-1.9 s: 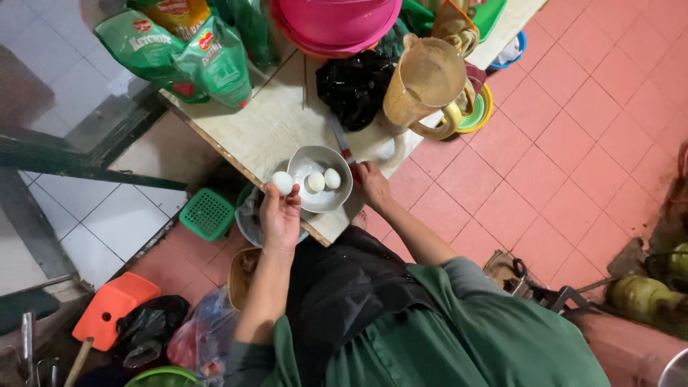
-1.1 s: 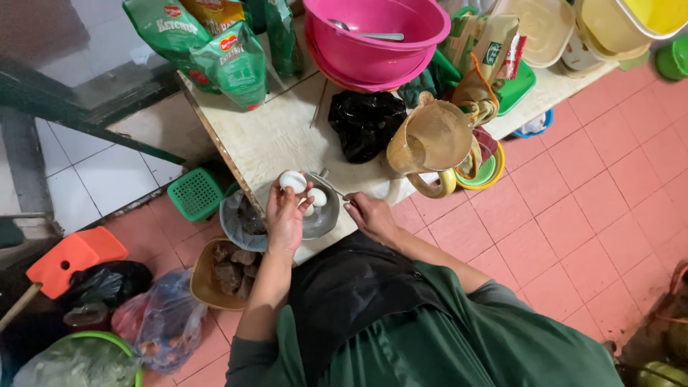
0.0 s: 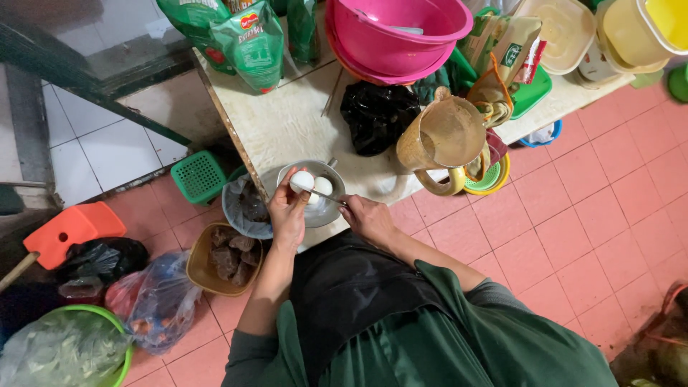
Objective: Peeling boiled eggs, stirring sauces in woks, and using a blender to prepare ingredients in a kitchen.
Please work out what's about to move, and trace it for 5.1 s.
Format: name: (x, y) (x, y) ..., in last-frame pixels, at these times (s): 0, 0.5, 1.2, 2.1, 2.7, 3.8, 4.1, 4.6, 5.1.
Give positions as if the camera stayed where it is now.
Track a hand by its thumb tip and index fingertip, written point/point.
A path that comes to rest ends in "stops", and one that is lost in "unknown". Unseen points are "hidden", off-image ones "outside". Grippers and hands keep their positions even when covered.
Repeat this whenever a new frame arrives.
red-handled knife: (335, 200) (334, 198) (334, 197) (334, 193) (336, 196) (336, 199) (331, 196) (349, 175) (362, 176)
right hand: (340, 210)/(342, 198) (339, 209)/(342, 197) (337, 206)/(340, 196) (338, 203)/(340, 192) (338, 206)/(339, 196) (336, 207)/(337, 198) (336, 208)/(341, 204) (350, 190)/(352, 184) (332, 193)/(337, 170)

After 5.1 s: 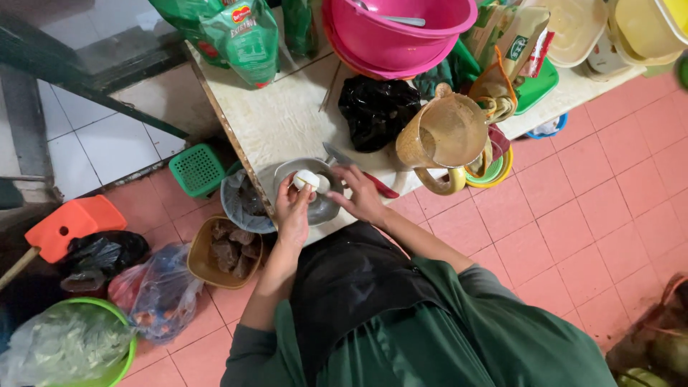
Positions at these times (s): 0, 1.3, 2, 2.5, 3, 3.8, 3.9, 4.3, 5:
peeled boiled egg: (305, 180) (313, 181) (409, 128) (415, 116) (297, 174) (309, 169) hidden hidden hidden
peeled boiled egg: hidden hidden (309, 192) (309, 192) (309, 192) (308, 179) (308, 171) stops
red-handled knife: (360, 172) (360, 172) (360, 172) (360, 172) (360, 172) (370, 174) (362, 178) (335, 181) (340, 181)
left hand: (307, 186)/(297, 172) (307, 191)/(300, 175) (391, 138)/(403, 115) (397, 129)/(409, 101) (297, 189)/(286, 169) (311, 182)/(305, 171) (300, 173)/(301, 160) (310, 180)/(299, 155) (310, 180)/(300, 156)
right hand: (330, 192)/(335, 168) (324, 176)/(313, 164) (424, 133)/(420, 112) (428, 131)/(429, 103) (312, 181)/(304, 161) (375, 191)/(378, 181) (365, 195)/(370, 179) (350, 204)/(344, 183) (354, 207)/(346, 187)

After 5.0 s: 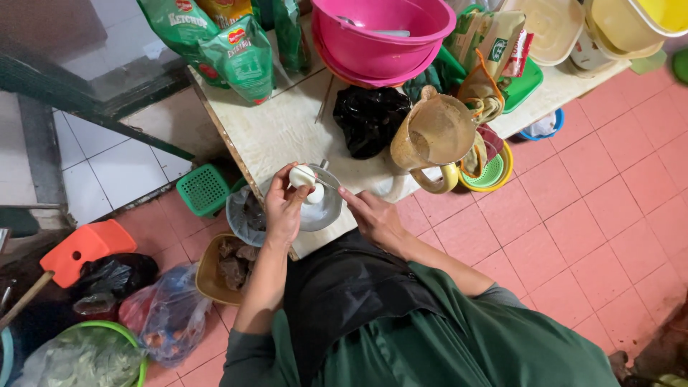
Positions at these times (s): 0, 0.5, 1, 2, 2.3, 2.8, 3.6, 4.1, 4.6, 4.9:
red-handled knife: (334, 184) (333, 186) (350, 161) (358, 173) stops
left hand: (306, 185)/(297, 164) (311, 187)/(304, 163) (301, 179)/(301, 168) (318, 193)/(308, 176) (317, 191)/(309, 175) (315, 192)/(308, 176) (312, 189)/(306, 175) (306, 189)/(303, 180) (298, 188)/(298, 176) (293, 192)/(294, 181)
right hand: (350, 209)/(341, 189) (349, 208)/(339, 188) (356, 187)/(353, 166) (325, 191)/(311, 166) (324, 192)/(310, 165) (320, 192)/(310, 166) (325, 193)/(311, 172) (315, 197)/(308, 173) (320, 184)/(312, 165) (323, 183)/(313, 167)

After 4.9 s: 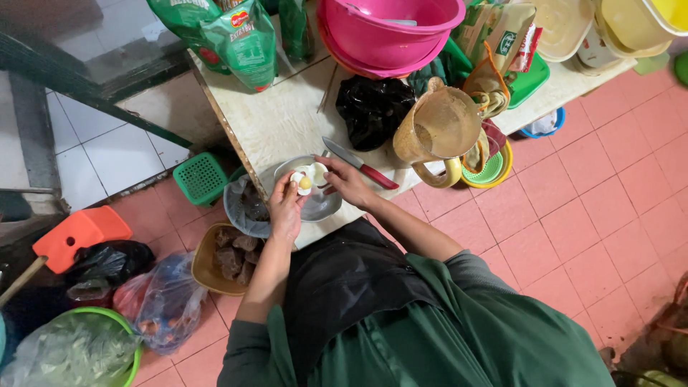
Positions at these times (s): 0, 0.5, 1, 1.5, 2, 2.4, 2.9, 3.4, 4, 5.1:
peeled boiled egg: (307, 180) (301, 180) (303, 179) (305, 180) (303, 175) (293, 186) hidden hidden hidden hidden
peeled boiled egg: hidden hidden hidden hidden hidden hidden hidden (322, 189) (324, 180) (311, 172)
red-handled knife: (360, 166) (360, 166) (360, 166) (360, 166) (360, 166) (360, 166) (360, 166) (359, 167) (341, 171) (341, 180)
left hand: (293, 182)/(294, 172) (293, 185)/(291, 173) (298, 186)/(293, 173) (301, 181)/(299, 172) (302, 182)/(298, 172) (302, 187)/(294, 174) (320, 187)/(319, 179) (325, 199)/(323, 181) (336, 185)/(326, 167) (317, 183)/(306, 160)
right hand: (324, 174)/(314, 158) (305, 190)/(305, 172) (308, 188)/(303, 173) (307, 189)/(304, 170) (313, 176)/(307, 167) (327, 174)/(319, 168) (410, 144)/(417, 128) (370, 187)/(363, 163) (338, 186)/(339, 175) (345, 190)/(344, 180)

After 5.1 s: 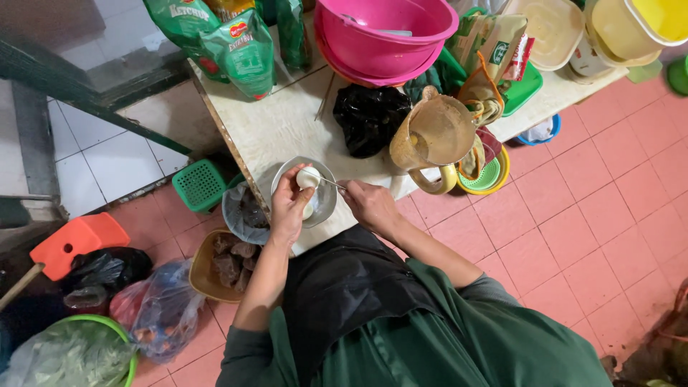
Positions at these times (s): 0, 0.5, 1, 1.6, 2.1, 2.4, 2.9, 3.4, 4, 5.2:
peeled boiled egg: (307, 177) (311, 179) (314, 177) (310, 178) (311, 181) (310, 184) (313, 181) (312, 183) (283, 193) hidden
red-handled knife: (337, 185) (337, 185) (329, 183) (355, 167) stops
sauce-stained blender jug: (432, 133) (432, 133) (432, 133) (432, 133) (432, 133) (432, 133) (432, 133) (432, 133) (432, 133) (423, 114)
left hand: (314, 188)/(302, 165) (318, 188)/(308, 167) (313, 184)/(306, 166) (311, 186)/(304, 170) (317, 190)/(307, 172) (313, 192)/(305, 172) (307, 186)/(305, 172) (315, 193)/(308, 174) (288, 209)/(264, 192) (422, 161)/(420, 156)
right hand: (341, 195)/(340, 185) (339, 194)/(339, 186) (332, 192)/(335, 187) (357, 177)/(359, 162) (323, 190)/(314, 168) (322, 191)/(311, 165) (320, 178)/(318, 168) (323, 183)/(314, 169) (379, 173)/(376, 156) (361, 301)/(370, 297)

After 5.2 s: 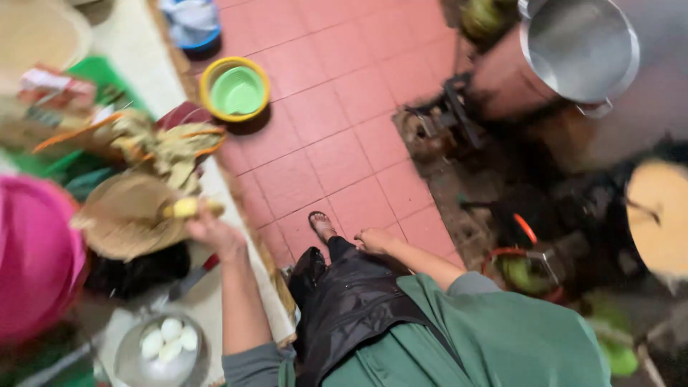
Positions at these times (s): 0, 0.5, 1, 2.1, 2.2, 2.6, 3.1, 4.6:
sauce-stained blender jug: (131, 216) (327, 163) (478, 122) (580, 85) (589, 92) (625, 129) (630, 140) (626, 146)
long metal spatula: (643, 209) (643, 209) (663, 212) (652, 216) (656, 213) outside outside outside
right hand: (357, 250)/(356, 238) (425, 254)/(429, 252) (595, 205)/(598, 204) (638, 248)/(627, 253) (636, 239)/(623, 248) outside outside (671, 298)/outside

